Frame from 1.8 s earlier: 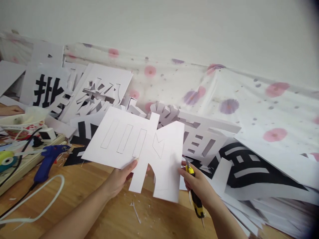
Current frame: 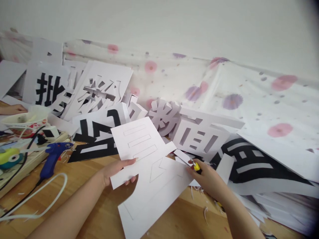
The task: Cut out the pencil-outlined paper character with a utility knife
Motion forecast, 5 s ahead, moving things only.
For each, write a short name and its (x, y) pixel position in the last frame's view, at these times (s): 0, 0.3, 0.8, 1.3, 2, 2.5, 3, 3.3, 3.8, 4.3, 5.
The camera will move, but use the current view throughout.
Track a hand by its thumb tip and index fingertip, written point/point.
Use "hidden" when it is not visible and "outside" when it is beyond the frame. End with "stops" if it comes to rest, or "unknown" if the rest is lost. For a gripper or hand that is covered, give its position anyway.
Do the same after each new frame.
white pencil-outlined character sheet: (149, 169) (148, 176) (153, 178) (148, 196) (147, 207) (137, 212) (130, 212) (128, 216) (130, 206) (126, 208) (128, 212)
yellow and black utility knife: (199, 170) (195, 179) (198, 172) (192, 185) (188, 182) (192, 179) (191, 171) (185, 164) (180, 168) (176, 171) (168, 185)
left hand: (138, 159)/(141, 165) (139, 161)/(140, 171) (136, 164)/(138, 167) (116, 153)/(115, 158) (147, 167)/(153, 164) (163, 221)/(169, 188) (150, 206)/(152, 180) (148, 202)/(149, 182) (154, 168)/(150, 157) (152, 193)/(158, 182) (153, 193)/(158, 179)
right hand: (188, 166)/(189, 163) (184, 179)/(184, 175) (186, 173)/(190, 166) (184, 190)/(187, 188) (185, 188)/(185, 187) (183, 177)/(179, 170) (184, 162)/(185, 156) (182, 167)/(184, 161) (181, 164)/(179, 157) (178, 176)/(173, 165) (173, 190)/(164, 174)

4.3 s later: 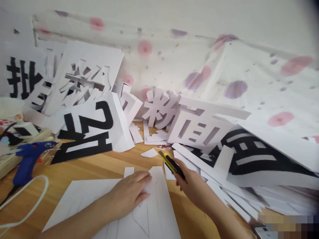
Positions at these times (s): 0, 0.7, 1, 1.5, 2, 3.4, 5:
white pencil-outlined character sheet: (120, 212) (121, 221) stops
yellow and black utility knife: (174, 167) (166, 182) (165, 183) (165, 183) (164, 183) (165, 185) (172, 193)
right hand: (176, 173)/(171, 160) (171, 188)/(161, 171) (172, 188)/(161, 172) (172, 187)/(161, 173) (171, 188)/(161, 172) (175, 193)/(161, 177) (190, 211)/(169, 185)

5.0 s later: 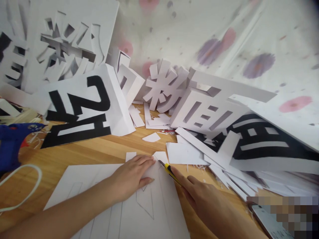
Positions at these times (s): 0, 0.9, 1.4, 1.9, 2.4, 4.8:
yellow and black utility knife: (175, 177) (183, 186) (187, 191) (192, 199) (179, 178) hidden

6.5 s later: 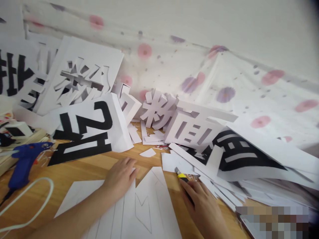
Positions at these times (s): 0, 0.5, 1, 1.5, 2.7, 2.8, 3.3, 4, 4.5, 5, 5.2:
white pencil-outlined character sheet: (125, 212) (124, 205) (127, 201) (127, 201) (127, 203) (127, 203) (127, 204) (126, 206) (127, 207) (121, 202) (121, 203)
yellow and black utility knife: (189, 189) (196, 192) (196, 192) (196, 192) (196, 192) (196, 192) (196, 192) (196, 192) (196, 192) (194, 197) (195, 198)
small white paper offcut: hidden hidden hidden (160, 168) (163, 155) stops
left hand: (137, 167)/(138, 165) (134, 161)/(131, 166) (135, 163)/(132, 167) (135, 164)/(131, 168) (136, 166)/(132, 169) (136, 166)/(132, 169) (137, 166)/(132, 170) (136, 165)/(133, 170) (137, 164)/(137, 166) (128, 158)/(126, 160) (128, 160)/(125, 159)
right hand: (184, 192)/(178, 180) (171, 174)/(166, 171) (161, 168)/(155, 172) (163, 169)/(160, 163) (163, 176)/(157, 172) (161, 179)/(156, 172) (162, 175)/(154, 172) (163, 173)/(154, 176) (162, 185)/(153, 178) (182, 173)/(190, 180) (183, 181)/(189, 180)

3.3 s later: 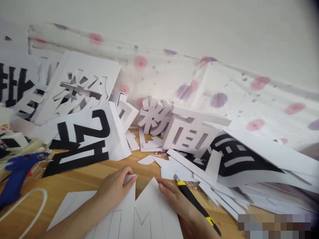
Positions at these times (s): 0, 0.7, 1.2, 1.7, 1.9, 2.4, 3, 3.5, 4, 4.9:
white pencil-outlined character sheet: (124, 216) (123, 219) (124, 220) (119, 216) (119, 217) (119, 217) (118, 220) (118, 221) (117, 224) (117, 229)
yellow and black utility knife: (194, 200) (194, 200) (194, 200) (194, 206) (196, 207) (190, 201) (168, 210) (175, 210) (180, 220) (177, 225)
left hand: (134, 174)/(130, 179) (134, 174)/(131, 179) (134, 173)/(135, 174) (126, 167)/(124, 169) (125, 168)/(123, 167) (136, 183)/(139, 175) (132, 179)/(140, 175) (137, 186)/(140, 172) (136, 171)/(138, 167) (118, 170)/(112, 178)
right hand: (159, 183)/(152, 181) (161, 181)/(152, 185) (160, 194)/(151, 187) (181, 180)/(189, 188) (183, 189)/(189, 188) (179, 184)/(179, 182) (160, 191)/(158, 191) (167, 184)/(165, 187) (169, 185)/(166, 190) (163, 188)/(162, 193)

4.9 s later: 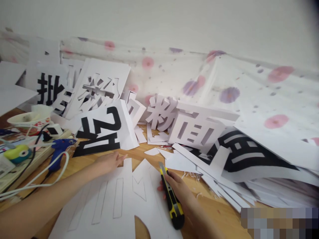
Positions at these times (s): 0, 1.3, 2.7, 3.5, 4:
white pencil-outlined character sheet: (126, 197) (132, 191) (132, 198) stops
yellow and black utility knife: (171, 196) (157, 172) (149, 170) (147, 168) (146, 169)
left hand: (127, 155)/(122, 162) (146, 165)/(147, 155) (143, 164)/(147, 157) stops
right hand: (165, 172)/(164, 177) (160, 174)/(156, 167) (159, 177)/(151, 164) (155, 172)/(149, 165) (154, 171)/(149, 165)

